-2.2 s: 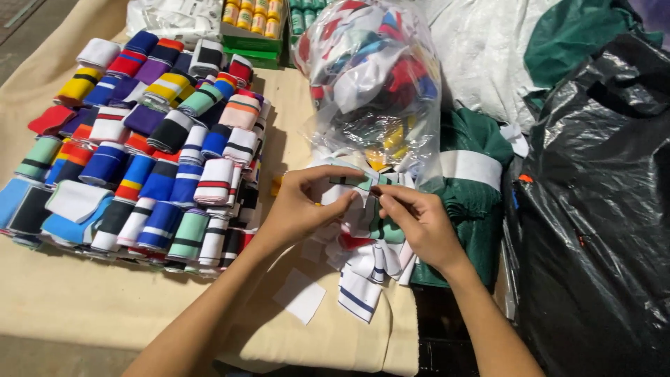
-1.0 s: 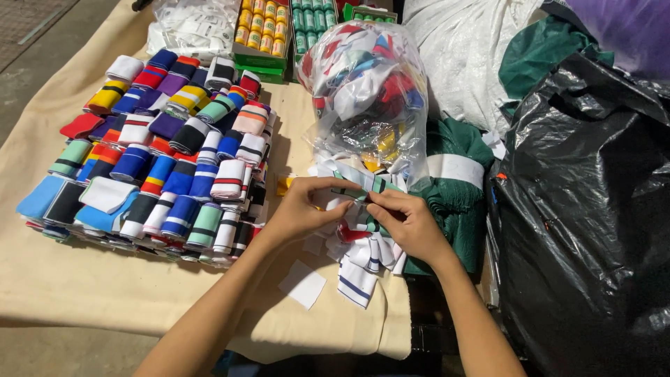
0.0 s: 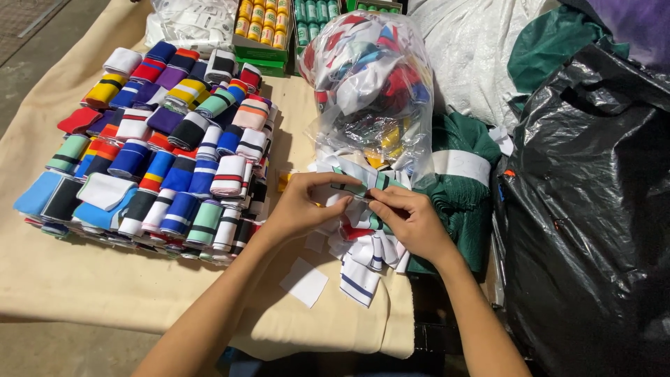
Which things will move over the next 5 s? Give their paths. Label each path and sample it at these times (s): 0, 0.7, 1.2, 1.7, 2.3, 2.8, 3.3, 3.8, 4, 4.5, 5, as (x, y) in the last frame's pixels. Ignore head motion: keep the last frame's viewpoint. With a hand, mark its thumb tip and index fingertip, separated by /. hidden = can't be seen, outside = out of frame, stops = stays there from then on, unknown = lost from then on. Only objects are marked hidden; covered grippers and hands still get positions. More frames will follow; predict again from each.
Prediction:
mint green striped fabric strip with white cloth: (353, 192) (352, 194) (352, 192) (354, 192) (351, 191) (350, 191) (350, 191) (351, 190) (351, 190) (351, 190) (367, 198)
red thread snips: (370, 197) (370, 198) (370, 196) (371, 195) (369, 195) (369, 195) (367, 195) (369, 194) (368, 194) (368, 194) (395, 190)
left hand: (353, 202)/(362, 178) (356, 203)/(362, 180) (357, 200)/(364, 177) (356, 201)/(362, 178) (353, 200)/(361, 176) (353, 201)/(361, 177) (352, 201)/(360, 177) (353, 201)/(359, 177) (353, 201)/(359, 176) (354, 201)/(361, 177) (372, 231)/(352, 156)
right hand: (375, 204)/(366, 192) (373, 206)/(365, 198) (376, 201)/(365, 198) (376, 200)/(366, 197) (374, 201)/(364, 192) (373, 201)/(363, 194) (371, 201)/(362, 193) (375, 201)/(365, 192) (376, 200)/(365, 193) (375, 200)/(364, 191) (380, 191)/(374, 192)

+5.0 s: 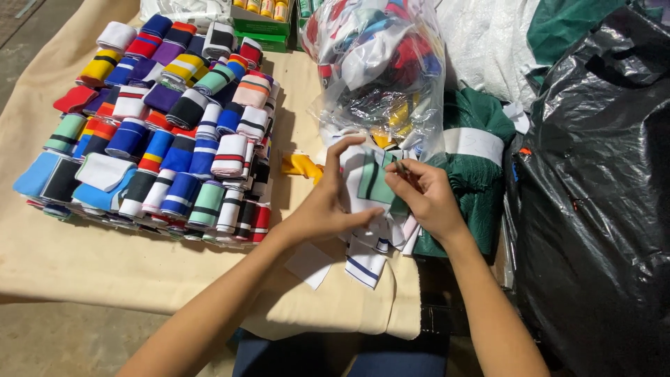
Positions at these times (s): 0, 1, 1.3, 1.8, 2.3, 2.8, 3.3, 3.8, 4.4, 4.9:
mint green striped fabric strip with white cloth: (374, 180) (355, 186) (348, 191) (368, 191) (361, 188) (366, 194) (358, 194) (363, 185) (366, 194) (375, 198)
red thread snips: (403, 172) (399, 167) (397, 174) (395, 163) (399, 174) (409, 191) (398, 198) (407, 182) (416, 179) (429, 174)
left hand: (378, 214)/(358, 136) (337, 161)/(349, 143) (341, 161)/(340, 163) (357, 198)/(364, 187) (364, 174)/(359, 167) (351, 165)/(381, 167) (364, 166)/(372, 187) (344, 161)/(349, 165) (369, 178)/(347, 126) (380, 193)/(370, 128)
right hand: (387, 173)/(381, 174) (400, 169)/(382, 174) (398, 165)/(377, 174) (401, 161)/(383, 171) (379, 179)/(381, 163) (379, 188)/(383, 189) (371, 194)/(368, 188) (388, 177)/(380, 174) (382, 180)/(389, 183) (392, 175)/(401, 181)

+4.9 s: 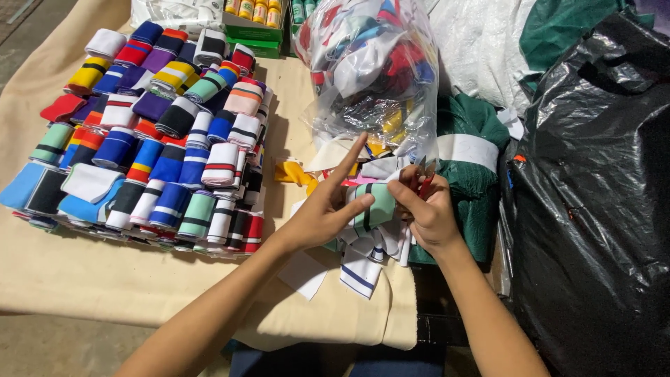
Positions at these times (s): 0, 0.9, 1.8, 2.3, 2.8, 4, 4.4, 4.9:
mint green striped fabric strip with white cloth: (371, 204) (363, 206) (351, 199) (353, 205) stops
red thread snips: (424, 180) (412, 179) (389, 191) (376, 189) stops
left hand: (375, 200)/(364, 135) (368, 192)/(378, 173) (355, 189)/(355, 154) (362, 200)/(365, 163) (361, 198)/(367, 164) (362, 196)/(367, 160) (361, 197)/(366, 160) (362, 204)/(368, 165)
right hand: (388, 181)/(397, 187) (378, 183)/(383, 179) (385, 185)/(371, 178) (387, 188)/(371, 201) (386, 188)/(368, 189) (385, 187)/(368, 182) (386, 189)/(370, 184) (382, 190)/(366, 193)

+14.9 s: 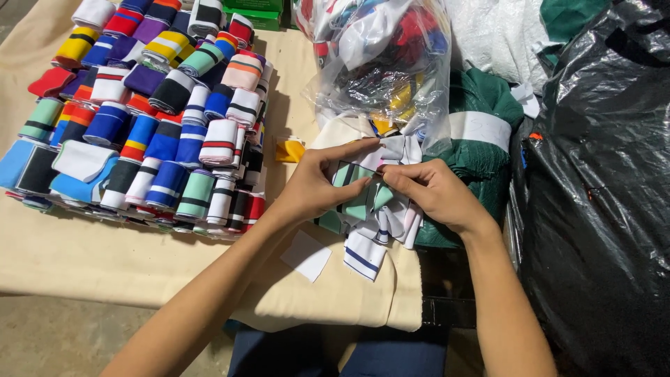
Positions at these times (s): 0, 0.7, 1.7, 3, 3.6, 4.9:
mint green striped fabric strip with white cloth: (356, 191) (356, 192) (357, 191) (357, 191) (356, 190) (352, 170)
red thread snips: (381, 172) (381, 173) (382, 172) (382, 172) (383, 170) (400, 164)
left hand: (375, 181)/(381, 137) (373, 183)/(380, 137) (373, 180)/(381, 135) (371, 181)/(379, 135) (367, 182)/(377, 137) (345, 143)/(348, 112)
right hand: (388, 172)/(372, 170) (391, 175)/(373, 171) (393, 175)/(375, 170) (392, 175)/(374, 171) (390, 168)/(372, 169) (409, 156)/(385, 162)

